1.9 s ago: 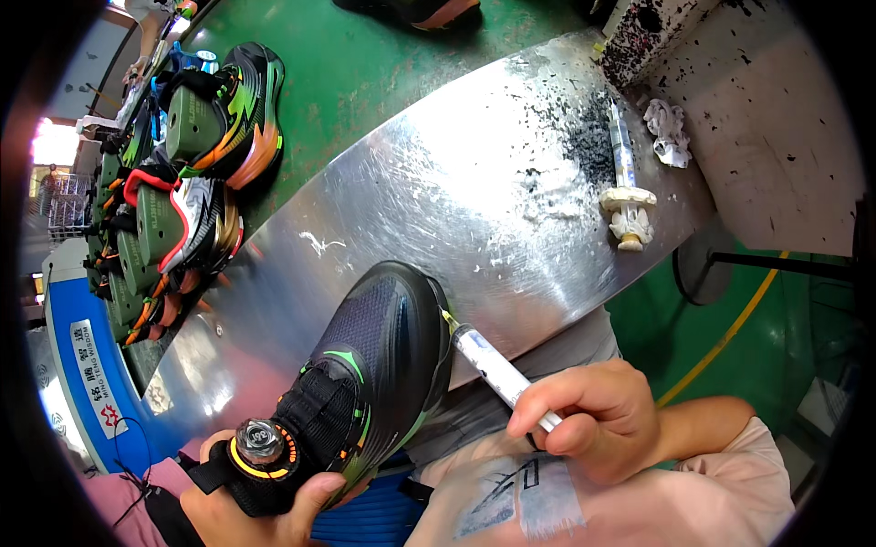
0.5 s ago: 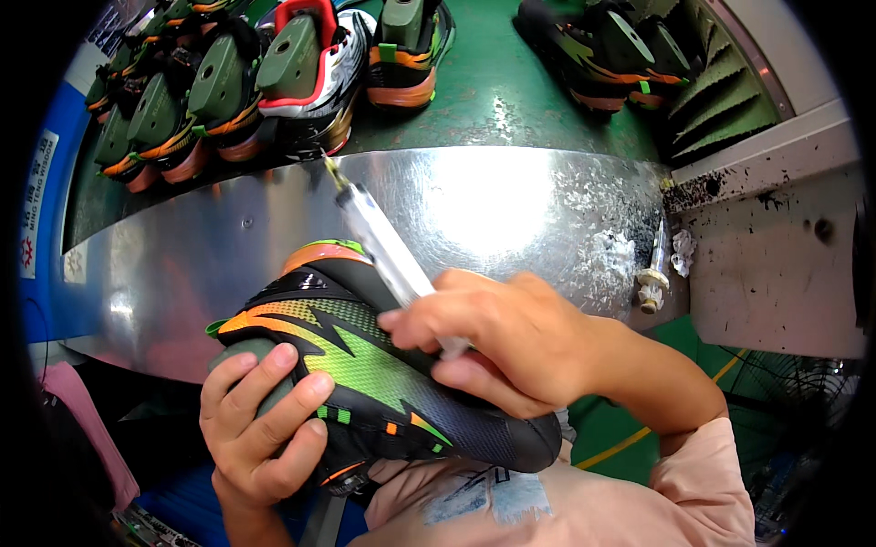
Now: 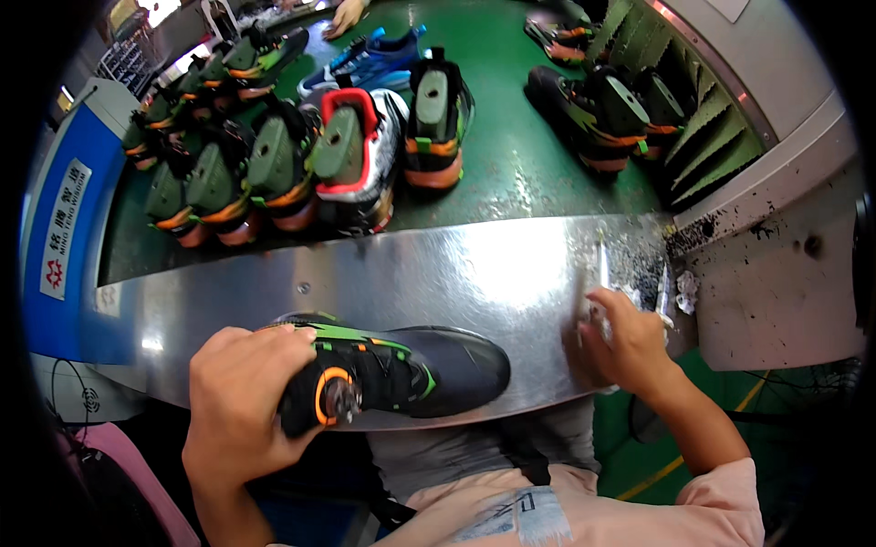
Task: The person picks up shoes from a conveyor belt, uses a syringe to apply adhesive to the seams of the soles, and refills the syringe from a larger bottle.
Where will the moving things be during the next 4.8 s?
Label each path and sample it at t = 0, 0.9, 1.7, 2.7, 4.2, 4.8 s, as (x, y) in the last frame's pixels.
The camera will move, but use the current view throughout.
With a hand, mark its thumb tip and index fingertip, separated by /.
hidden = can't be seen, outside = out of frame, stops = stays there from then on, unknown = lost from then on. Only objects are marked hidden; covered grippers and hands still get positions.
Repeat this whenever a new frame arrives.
black sneaker with green and orange trim: (383, 372) (364, 348) stops
plastic adhesive syringe: (602, 287) (497, 69) outside (637, 270) (669, 358) (653, 397)
white sneaker with red collar: (356, 153) (356, 153) (356, 153) (373, 135) (284, 155) (284, 155)
black sneaker with green and orange trim: (283, 167) (236, 161) (188, 193) hidden hidden hidden
black sneaker with green and orange trim: (438, 120) (445, 119) (257, 132) hidden hidden hidden
crumpled white rag: (686, 291) (686, 291) (686, 291) (686, 291) (636, 312) (662, 260)
left hand: (334, 406)/(308, 354) (221, 180)/(191, 141) (273, 157)/(243, 124) (327, 136)/(339, 66) (667, 333)/(670, 331) (687, 274)/(683, 276)
right hand: (593, 321)/(598, 288) (453, 94)/(496, 56) (263, 41)/outside (641, 304)/(642, 275) (672, 368)/(659, 368) (650, 406)/(653, 401)

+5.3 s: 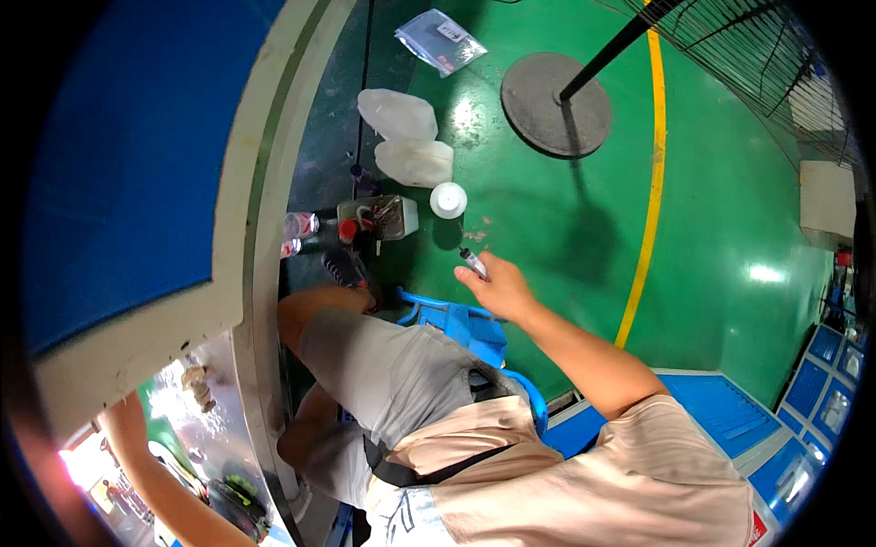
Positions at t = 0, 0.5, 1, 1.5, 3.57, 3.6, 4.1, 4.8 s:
plastic adhesive syringe: (475, 264) (353, 189) (355, 204) (363, 257) (310, 471) (309, 463) outside outside
dark bottle with purple label: (363, 182) (363, 182) (371, 194) (404, 243) (211, 454) (206, 454) hidden hidden
left hand: (124, 342)/(116, 341) (102, 298)/(78, 296) (110, 224)/(65, 231) (347, 518)/(152, 437) (250, 474)/(253, 452) (248, 472)/(252, 462) unknown
right hand: (459, 273)/(478, 274) (358, 192)/(358, 174) (336, 185)/(340, 183) (418, 270)/(409, 221) (313, 477)/(304, 456) (314, 473)/(309, 453) outside/(204, 523) outside

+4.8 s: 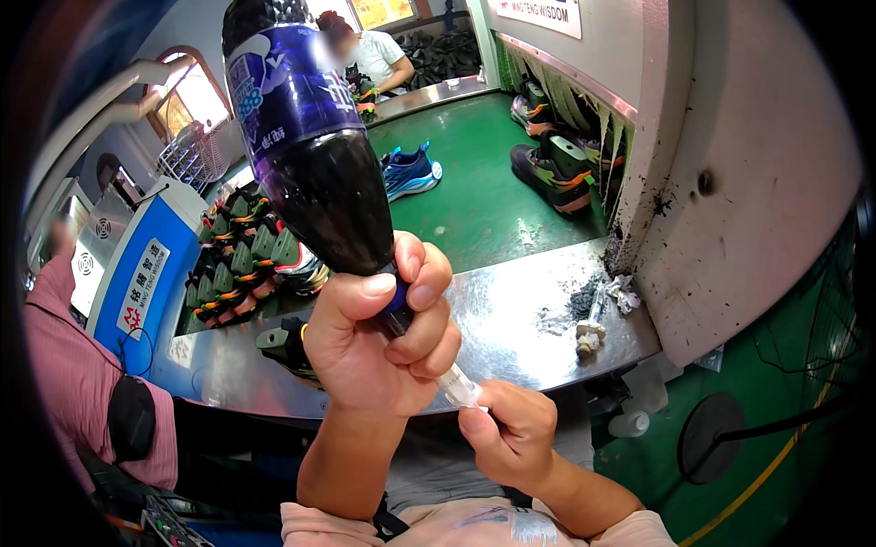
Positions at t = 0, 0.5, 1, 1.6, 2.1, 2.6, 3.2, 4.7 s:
plastic adhesive syringe: (441, 366) (433, 376) (427, 374) (444, 380) (525, 412) (598, 369) (789, 418) (603, 354)
dark bottle with purple label: (312, 144) (287, 149) (269, 148) (292, 168) (478, 336) (516, 285) (731, 440) (603, 370)
left hand: (367, 279)/(404, 269) (332, 269)/(376, 256) (306, 251)/(352, 239) (325, 254)/(366, 246) (483, 394)/(482, 407) (508, 283)/(540, 255) (700, 476)/(742, 411) unknown
right hand: (457, 406)/(463, 411) (461, 430)/(469, 433) (469, 447)/(478, 445) (484, 454)/(480, 433) (524, 430)/(520, 434) (604, 404)/(603, 401) (729, 481)/(779, 409) (607, 363)/(609, 359)

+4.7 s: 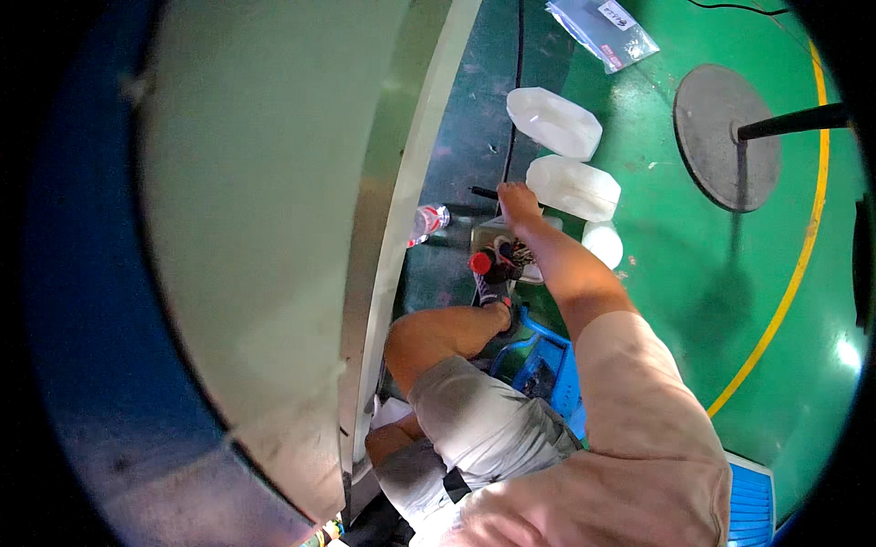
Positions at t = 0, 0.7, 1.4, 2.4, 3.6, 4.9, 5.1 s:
plastic adhesive syringe: (490, 194) (581, 364) hidden (255, 501) (274, 507) (250, 513) (227, 516)
crumpled white rag: (263, 385) (263, 385) hidden (245, 474) (249, 498) (283, 377) (283, 377)
right hand: (504, 198)/(502, 189) (563, 376)/(569, 366) (322, 470)/(334, 460) (264, 502)/(251, 499) (291, 530)/(297, 520) (252, 519)/(264, 514) (237, 530)/(234, 510)

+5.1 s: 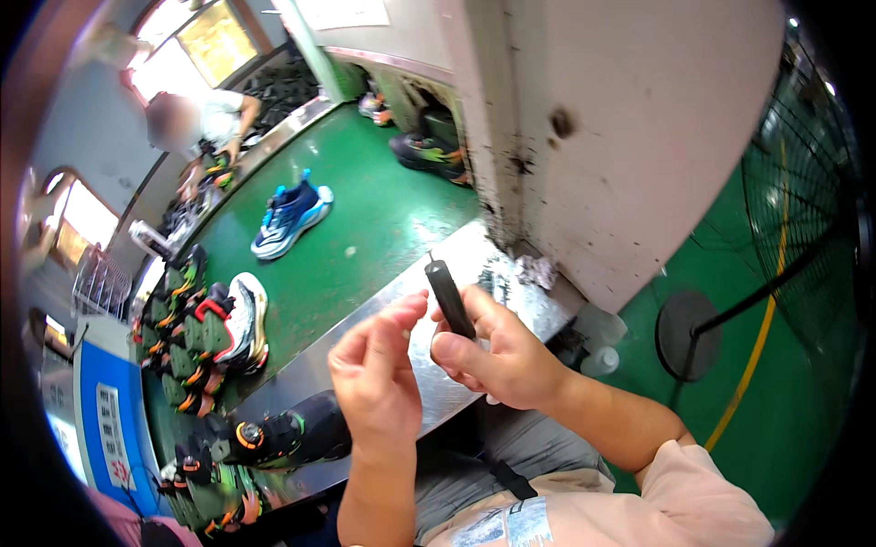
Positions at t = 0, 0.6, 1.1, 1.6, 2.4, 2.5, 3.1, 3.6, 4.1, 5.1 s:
black sneaker with green and orange trim: (287, 435) (287, 435) (287, 435) (287, 435) (287, 435) (287, 435) (287, 435) (287, 435) (287, 435) (319, 475)
plastic adhesive syringe: (456, 312) (402, 358) (376, 347) (345, 248) (347, 239) (351, 261) (356, 354) (369, 350) (414, 325) (445, 325)
left hand: (387, 323)/(411, 312) (279, 349)/(321, 345) (217, 315)/(204, 306) (229, 326)/(216, 323) (253, 427)/(229, 390) (286, 398)/(258, 349) (362, 369)/(352, 331) (375, 364)/(370, 328) (383, 379)/(356, 340) (296, 510)/(291, 508)
right hand: (442, 340)/(434, 324) (407, 385)/(389, 366) (387, 377)/(365, 335) (349, 258)/(334, 252) (349, 264)/(338, 263) (353, 289)/(337, 282) (369, 371)/(346, 340) (381, 370)/(358, 331) (430, 342)/(420, 315) (428, 335)/(443, 293)

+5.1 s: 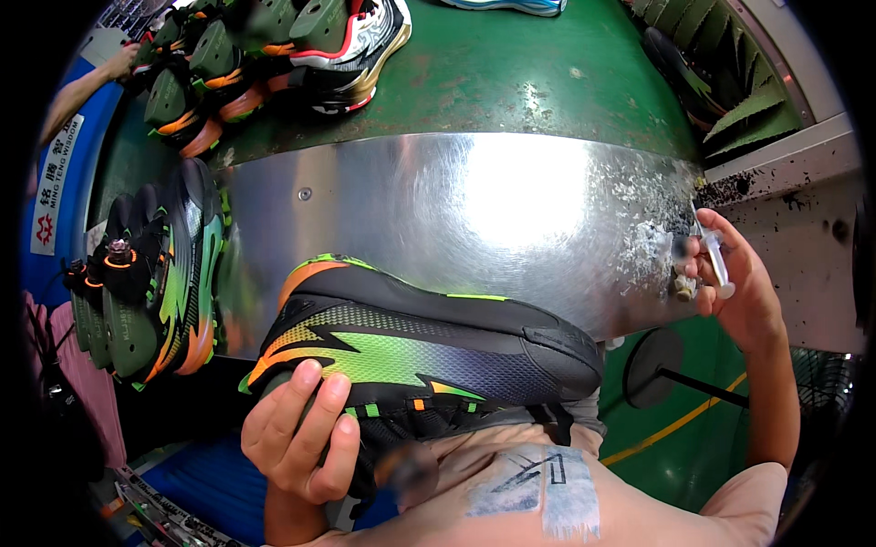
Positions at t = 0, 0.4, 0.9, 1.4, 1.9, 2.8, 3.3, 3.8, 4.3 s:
black sneaker with green and orange trim: (418, 358) (438, 341) (445, 341) (441, 346) (445, 340) (465, 285) (529, 285) (545, 306) (535, 313)
plastic adhesive syringe: (712, 254) (683, 245) (691, 250) (706, 274) (697, 340) (664, 314) (646, 329) (603, 393) (688, 307)
left hand: (348, 420)/(347, 421) (349, 411)/(341, 394) (373, 419)/(327, 377) (367, 426)/(321, 382) (361, 422)/(316, 373) (357, 380)/(283, 262) (485, 377)/(441, 331) (519, 374)/(438, 361) (520, 378)/(422, 369)
right hand: (736, 265)/(695, 214) (684, 289)/(677, 223) (690, 294)/(678, 230) (748, 308)/(692, 258) (825, 338)/(705, 323) (765, 333)/(629, 313) (697, 329)/(618, 354) (634, 498)/(593, 413) (651, 413)/(677, 285)

